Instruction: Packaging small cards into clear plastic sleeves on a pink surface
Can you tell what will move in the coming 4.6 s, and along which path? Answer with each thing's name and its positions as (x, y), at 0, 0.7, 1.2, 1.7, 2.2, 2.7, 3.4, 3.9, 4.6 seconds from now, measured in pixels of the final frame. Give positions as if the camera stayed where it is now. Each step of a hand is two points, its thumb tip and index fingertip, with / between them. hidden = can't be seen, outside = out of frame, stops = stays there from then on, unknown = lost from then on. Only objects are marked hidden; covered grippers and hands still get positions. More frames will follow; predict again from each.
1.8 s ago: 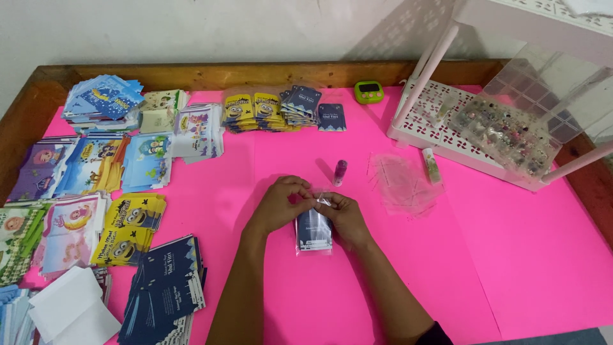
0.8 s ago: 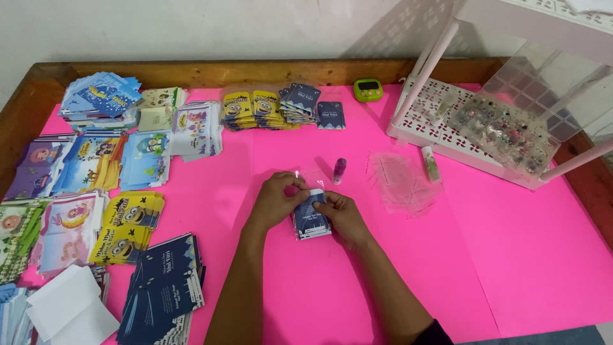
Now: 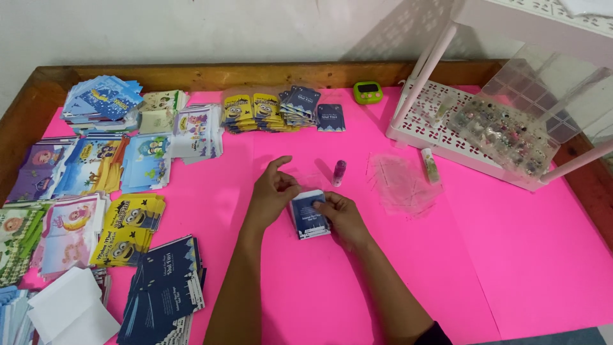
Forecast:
navy card in clear plastic sleeve: (309, 213) (304, 193) (302, 191) (288, 207) (291, 207) (356, 160) (347, 119) (337, 116) (332, 119)
left hand: (298, 190)/(290, 160) (285, 180)/(271, 152) (276, 188)/(270, 154) (272, 190)/(262, 149) (275, 189)/(266, 149) (273, 172)/(260, 156) (269, 177)/(270, 167) stops
right hand: (307, 207)/(306, 198) (311, 203)/(314, 198) (319, 201)/(315, 202) (320, 203)/(320, 190) (312, 204)/(307, 207) (370, 177)/(368, 179) (354, 124)/(355, 125) (352, 122)/(352, 118) (365, 123)/(370, 114)

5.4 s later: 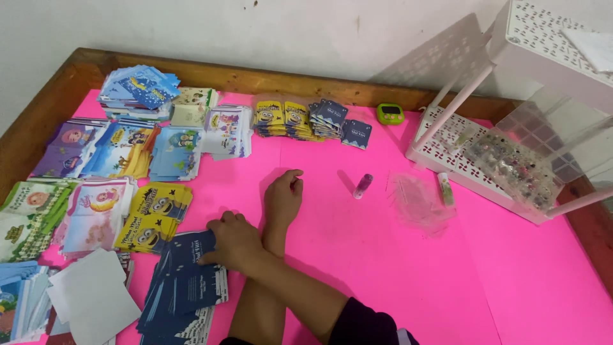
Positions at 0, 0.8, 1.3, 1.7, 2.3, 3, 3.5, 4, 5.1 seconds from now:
navy Idul Fitri card envelope: (198, 268) (260, 207) (334, 213) (328, 211) (326, 215) (333, 210) (332, 209) (330, 210) (326, 211)
purple glue stick: (363, 186) (363, 186) (363, 186) (363, 186) (363, 186) (356, 200) (344, 216) (342, 222) (356, 205)
left hand: (300, 183)/(302, 176) (260, 200)/(282, 185) (306, 179)/(315, 179) (304, 211)/(310, 209) (320, 225)/(329, 209) (332, 237)/(331, 187) (331, 247)/(329, 185) (323, 246)/(328, 190) (313, 217)/(319, 190)
right hand: (202, 261)/(212, 228) (269, 206)/(286, 180) (338, 210)/(346, 204) (321, 239)/(320, 222) (369, 192)/(392, 176) (358, 206)/(367, 184) (341, 226)/(349, 201) (340, 232)/(343, 210) (354, 214)/(357, 197)

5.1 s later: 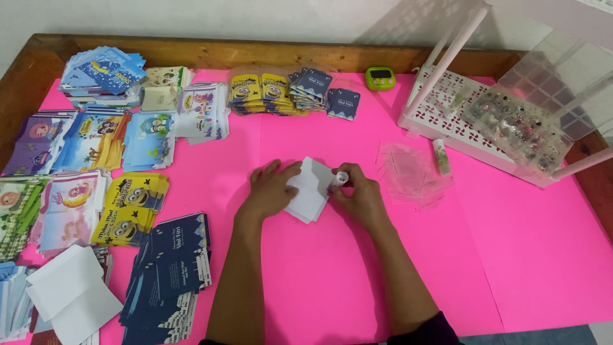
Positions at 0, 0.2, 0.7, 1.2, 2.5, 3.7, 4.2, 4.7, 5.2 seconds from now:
purple glue stick: (337, 182) (336, 184) (304, 196) (293, 199) (311, 214) (344, 193) (367, 174) stops
left hand: (294, 197)/(300, 168) (291, 197)/(297, 163) (283, 186)/(285, 156) (283, 191)/(288, 158) (287, 193)/(290, 164) (285, 193)/(290, 165) (298, 218)/(303, 169) (300, 230)/(308, 176) (298, 205)/(299, 191)
right hand: (335, 191)/(337, 173) (332, 191)/(341, 174) (301, 205)/(311, 189) (295, 208)/(296, 190) (314, 223)/(304, 201) (344, 212)/(338, 195) (364, 181)/(372, 169) (324, 214)/(326, 205) (315, 215)/(311, 209)

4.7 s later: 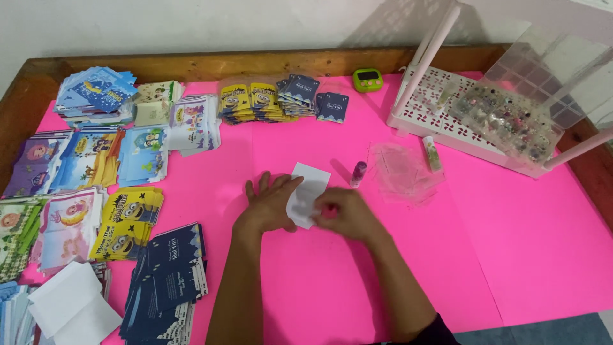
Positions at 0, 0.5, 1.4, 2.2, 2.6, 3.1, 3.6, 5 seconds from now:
navy Idul Fitri card envelope: (305, 195) (304, 188) (303, 189) (302, 177) stops
left hand: (294, 233)/(300, 180) (291, 209)/(292, 195) (278, 201)/(257, 159) (301, 203)/(298, 177) (300, 205)/(298, 179) (304, 205)/(299, 177) (302, 207)/(297, 177) (304, 207)/(298, 170)
right hand: (316, 217)/(318, 208) (309, 218)/(304, 212) (312, 218)/(305, 212) (315, 203)/(310, 199) (311, 199)/(310, 191) (314, 200)/(313, 185) (317, 203)/(312, 196) (301, 215)/(315, 188)

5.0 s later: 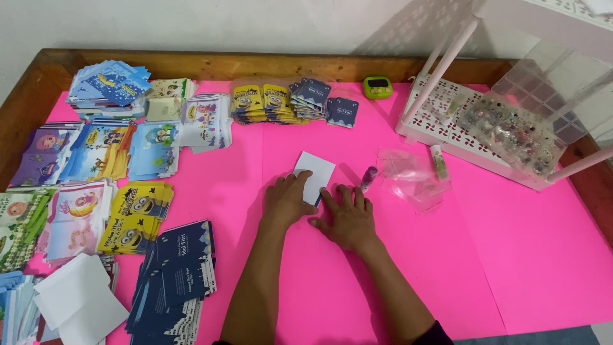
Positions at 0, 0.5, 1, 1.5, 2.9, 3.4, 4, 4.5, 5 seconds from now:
navy Idul Fitri card envelope: (311, 178) (312, 178) (312, 183) (311, 186) (304, 195) (307, 189) (311, 177) (308, 192) (313, 190)
left hand: (314, 209)/(309, 173) (315, 211)/(309, 175) (296, 174)/(290, 156) (296, 173)/(293, 154) (291, 175)/(291, 171) (293, 177)/(292, 171) (297, 182)/(285, 149) (297, 187)/(282, 149) (305, 200)/(299, 159)
right hand: (310, 217)/(324, 192) (305, 237)/(319, 204) (304, 223)/(317, 206) (311, 214)/(318, 207) (310, 212)/(317, 204) (323, 200)/(330, 186) (330, 197)/(327, 199) (322, 197)/(322, 193) (324, 195)/(323, 193)

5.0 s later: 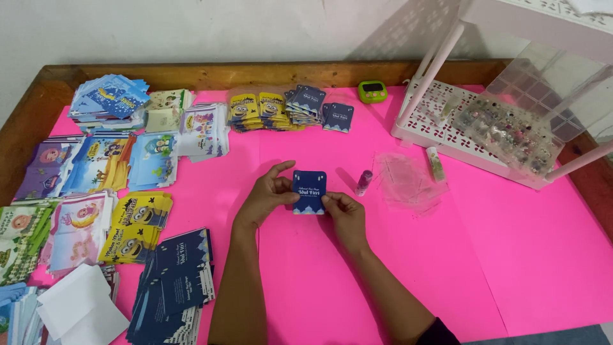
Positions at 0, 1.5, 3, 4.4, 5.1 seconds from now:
navy Idul Fitri card envelope: (308, 193) (318, 188) (303, 160) (306, 166) (313, 176)
purple glue stick: (364, 182) (364, 182) (355, 169) (356, 163) (356, 163)
empty clear plastic sleeve: hidden hidden hidden (370, 187) (316, 197)
left hand: (301, 203)/(294, 163) (306, 199)/(306, 192) (292, 180)/(291, 181) (291, 184)/(288, 167) (299, 184)/(302, 185)
right hand: (319, 198)/(318, 196) (328, 197)/(329, 195) (351, 178)/(360, 171) (358, 197)/(360, 193) (339, 196)/(339, 194)

